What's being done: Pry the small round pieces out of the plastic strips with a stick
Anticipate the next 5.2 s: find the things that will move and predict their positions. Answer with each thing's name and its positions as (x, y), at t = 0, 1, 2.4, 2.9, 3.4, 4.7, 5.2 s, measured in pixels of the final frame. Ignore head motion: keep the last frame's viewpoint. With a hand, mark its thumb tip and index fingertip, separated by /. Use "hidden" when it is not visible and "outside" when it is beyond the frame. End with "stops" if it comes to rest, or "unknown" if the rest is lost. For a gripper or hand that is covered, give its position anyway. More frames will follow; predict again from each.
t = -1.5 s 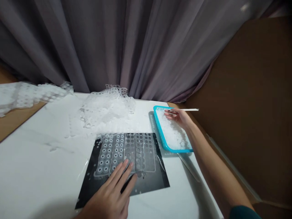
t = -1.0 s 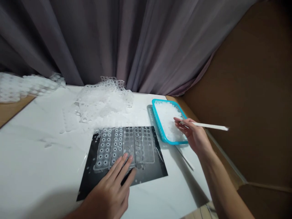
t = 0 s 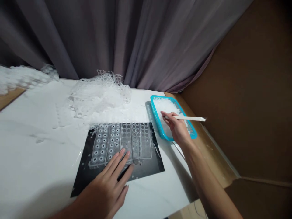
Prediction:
thin white stick: (186, 118) hidden (202, 95) (171, 85) hidden (140, 152) (140, 154)
left hand: (123, 182)/(136, 166) (164, 137)/(169, 130) (162, 134)/(166, 130) (164, 135)/(168, 129) (166, 138)/(168, 129) (131, 187)/(138, 164) (130, 186)/(135, 163)

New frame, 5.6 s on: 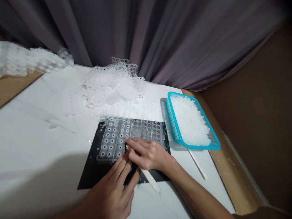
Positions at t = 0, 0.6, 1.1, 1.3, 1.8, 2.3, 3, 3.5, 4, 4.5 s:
thin white stick: (147, 174) (172, 143) (169, 140) (151, 148) (149, 160) (146, 166) (146, 184) (187, 144) (164, 150) (147, 161)
left hand: (130, 188)/(141, 170) (127, 185)/(144, 166) (129, 186)/(145, 167) (136, 189)/(144, 167) (133, 193)/(142, 170) (129, 189)/(143, 173) (130, 187)/(139, 175) (132, 193)/(142, 171) (136, 193)/(142, 168) (135, 195)/(141, 168)
right hand: (130, 153)/(131, 156) (151, 128)/(149, 130) (154, 129)/(153, 130) (133, 142)/(132, 143) (126, 159)/(126, 160) (127, 163)/(120, 165) (125, 161)/(127, 167) (167, 123)/(165, 126) (144, 139)/(142, 139) (125, 158)/(121, 158)

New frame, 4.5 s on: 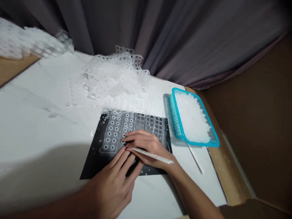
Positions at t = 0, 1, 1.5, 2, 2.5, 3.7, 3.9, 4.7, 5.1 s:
thin white stick: (151, 155) (147, 162) (156, 134) (152, 126) (221, 135) (150, 148) (149, 151) (157, 133) (226, 119)
left hand: (136, 186)/(143, 161) (134, 189)/(144, 162) (132, 185)/(147, 159) (135, 189)/(148, 161) (135, 190)/(148, 164) (135, 180)/(143, 157) (135, 181)/(143, 157) (136, 181)/(142, 157) (137, 178)/(142, 153)
right hand: (129, 151)/(124, 151) (128, 147)/(124, 153) (133, 135)/(131, 138) (129, 129)/(129, 130) (177, 118)/(176, 115) (129, 145)/(126, 146) (129, 146)/(126, 146) (136, 124)/(134, 128) (201, 108)/(201, 109)

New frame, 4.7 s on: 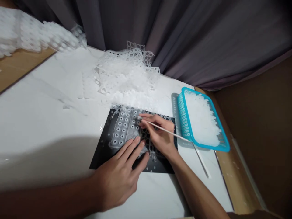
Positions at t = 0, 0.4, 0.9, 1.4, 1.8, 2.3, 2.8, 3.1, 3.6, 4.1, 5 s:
thin white stick: (167, 131) (242, 122) (164, 137) (157, 140) (156, 147) (167, 123) (231, 136) (168, 136) (160, 150) (178, 133) (161, 135)
left hand: (141, 176)/(148, 154) (143, 173)/(149, 150) (143, 173)/(148, 149) (142, 173)/(148, 148) (142, 174)/(147, 149) (143, 173)/(149, 148) (142, 169)/(151, 147) (141, 170)/(149, 148) (142, 171)/(149, 147) (143, 171)/(151, 148) (142, 166)/(147, 142)
right hand: (144, 121)/(143, 124) (213, 109)/(214, 110) (143, 130)/(141, 131) (138, 134)/(135, 135) (138, 135)/(133, 136) (146, 113)/(143, 116) (191, 117)/(191, 119) (147, 132)/(145, 133) (143, 135)/(139, 136) (159, 117)/(156, 117) (143, 129)/(140, 130)

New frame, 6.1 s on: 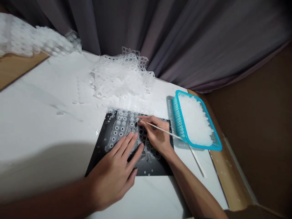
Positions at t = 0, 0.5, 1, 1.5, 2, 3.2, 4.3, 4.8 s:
thin white stick: (160, 128) (229, 122) (155, 135) (151, 145) (156, 128) (156, 139) (152, 138) (211, 117)
left hand: (140, 170)/(144, 144) (139, 168)/(145, 144) (132, 164)/(144, 145) (135, 167)/(144, 147) (136, 166)/(145, 147) (136, 162)/(143, 143) (138, 164)/(143, 143) (135, 161)/(144, 141)
right hand: (143, 120)/(141, 123) (196, 106)/(196, 108) (136, 130)/(133, 132) (135, 133)/(132, 134) (137, 120)/(134, 122) (141, 129)/(137, 129) (141, 123)/(136, 123) (188, 105)/(188, 107)

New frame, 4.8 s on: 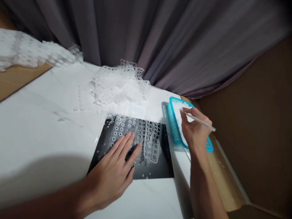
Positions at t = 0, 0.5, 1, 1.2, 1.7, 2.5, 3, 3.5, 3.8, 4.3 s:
thin white stick: (199, 120) (152, 140) (149, 139) (149, 139) (148, 142) (187, 123) (191, 122) (153, 133) (154, 132) (150, 143)
right hand: (180, 110)/(180, 112) (137, 130)/(133, 130) (134, 133)/(131, 134) (134, 132)/(131, 134) (133, 133)/(130, 134) (162, 114)/(162, 115) (168, 115)/(167, 116) (137, 128)/(135, 129) (137, 127)/(135, 128) (138, 130)/(133, 130)

